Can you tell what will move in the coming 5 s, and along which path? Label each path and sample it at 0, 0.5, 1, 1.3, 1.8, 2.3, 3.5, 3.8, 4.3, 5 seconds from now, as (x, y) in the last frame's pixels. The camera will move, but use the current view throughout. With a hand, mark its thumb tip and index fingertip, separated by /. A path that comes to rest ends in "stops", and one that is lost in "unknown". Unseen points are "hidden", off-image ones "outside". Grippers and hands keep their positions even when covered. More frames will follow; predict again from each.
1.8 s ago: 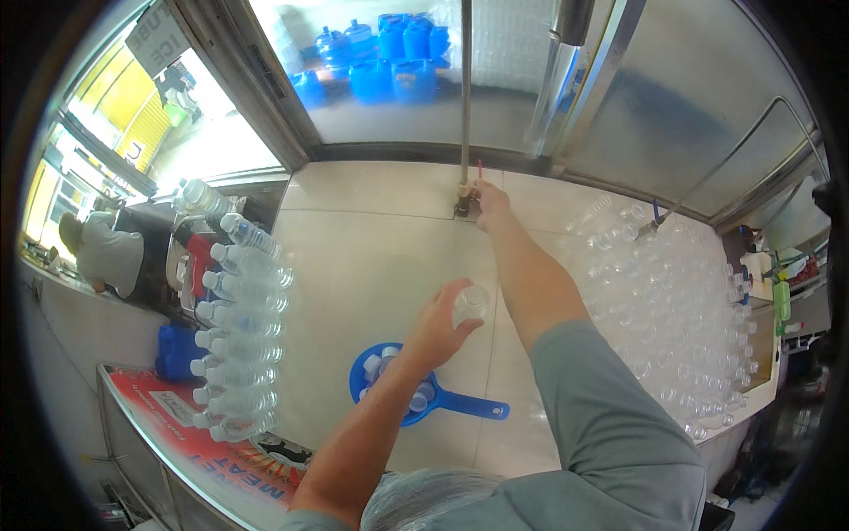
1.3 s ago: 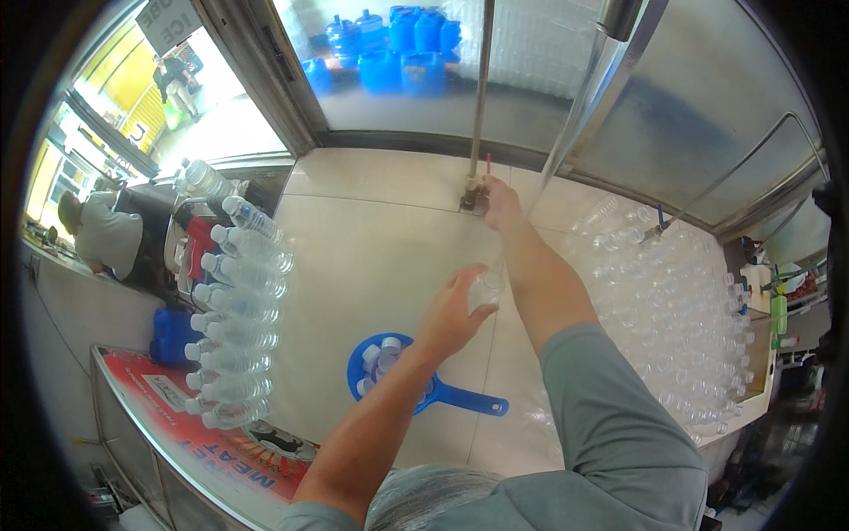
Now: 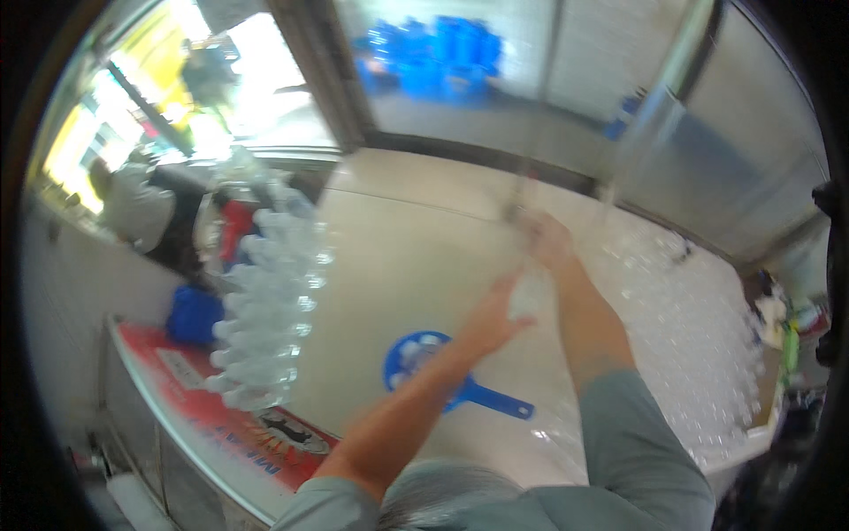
clear plastic bottle: (528, 295) (520, 304) (520, 304) (520, 304) (534, 293) (476, 302) (641, 225) (542, 284) (398, 376) (354, 395)
clear plastic bottle: hidden hidden hidden hidden (505, 369) (534, 294) (527, 297) stops
blue plastic scoop of caps: (428, 372) (428, 372) (451, 415) stops
left hand: (534, 315)/(523, 267) (459, 357)/(443, 355) (474, 382)/(460, 373) (465, 384)/(462, 360) (534, 310)/(532, 256) (486, 317)/(479, 274) (665, 184)/(621, 107) (580, 251)/(547, 182) (425, 378)/(413, 338) (370, 342)/(402, 349)
right hand: (542, 215)/(535, 213) (617, 253)/(618, 237) (600, 412)/(613, 388) (603, 423)/(617, 400) (500, 374)/(500, 352) (524, 307)/(545, 275) (465, 419)/(466, 413) (462, 416)/(458, 401) (412, 392)/(396, 374) (386, 404)/(419, 391)

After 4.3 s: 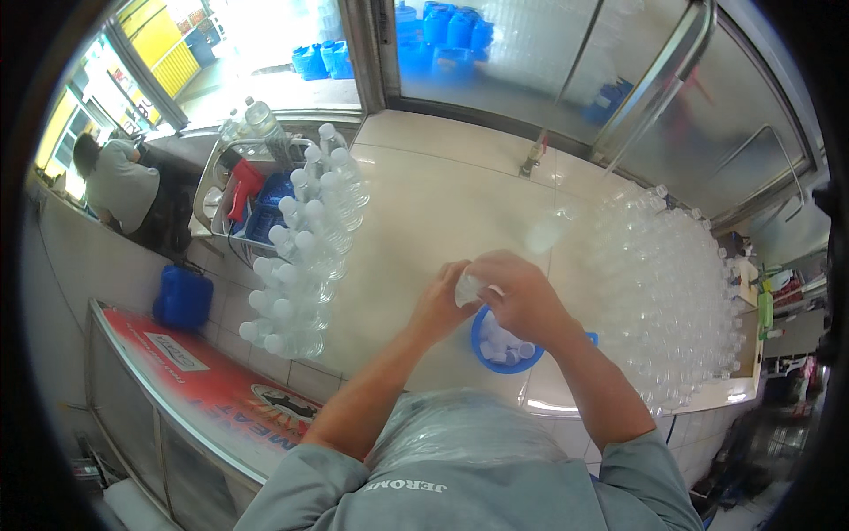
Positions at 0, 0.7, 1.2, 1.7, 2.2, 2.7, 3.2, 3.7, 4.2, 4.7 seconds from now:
clear plastic bottle: (468, 288) (451, 291) (444, 236) (407, 190) (369, 167) stops
clear plastic bottle: (548, 231) (548, 231) (548, 231) (548, 231) (548, 231) (548, 231) (540, 226) (511, 242) (529, 227) (511, 237)
clear plastic bottle: hidden hidden hidden hidden hidden (624, 249) (571, 227) (559, 227) stops
white bottle cap: hidden (413, 273) (407, 191) (405, 171) (362, 147) (359, 138) stops
left hand: (478, 301)/(467, 263) (424, 270)/(449, 279) (419, 261)/(401, 240) (419, 207)/(387, 197) (401, 202)/(394, 179) (433, 178)/(418, 165) (541, 244)/(534, 206) (517, 259)/(505, 223) (522, 247)/(518, 195) (512, 258)/(490, 212)
right hand: (487, 298)/(475, 279) (488, 292)/(517, 276) (483, 222)/(501, 238) (593, 237)/(598, 225) (632, 257)/(644, 237) (619, 253)/(629, 232) (567, 231)/(575, 210) (560, 227)/(568, 204) (547, 157)/(543, 163) (532, 148)/(522, 157)

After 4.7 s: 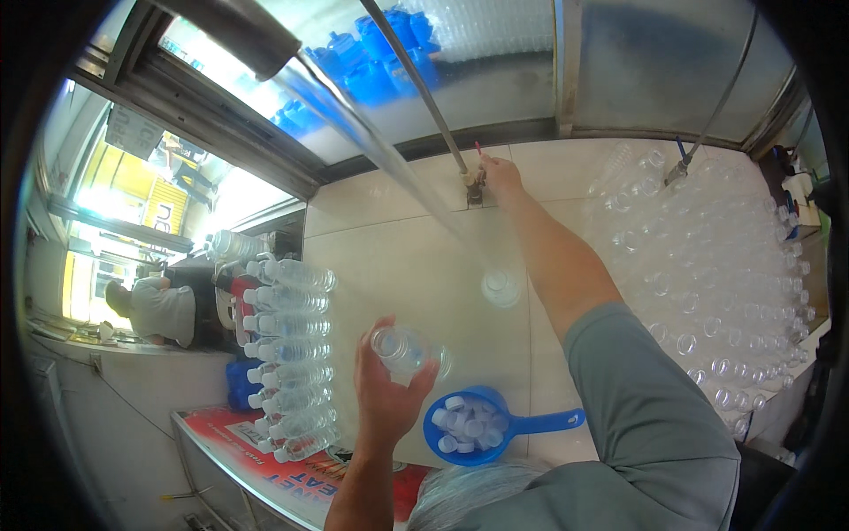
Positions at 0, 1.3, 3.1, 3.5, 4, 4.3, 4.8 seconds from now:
clear plastic bottle: (409, 354) (428, 298) (398, 399) (397, 351) (341, 267) (325, 273) hidden
left hand: (430, 366)/(388, 324) (447, 312)/(414, 251) (382, 367)/(413, 369) (349, 343)/(368, 341) (381, 276)/(385, 264) (377, 278)/(375, 263) (479, 303)/(459, 243)
right hand: (481, 154)/(478, 169) (480, 425)/(477, 409) (374, 437)/(376, 425) (406, 326)/(442, 335) (303, 265)/(316, 247) (301, 292)/(308, 262) (656, 318)/(679, 299)

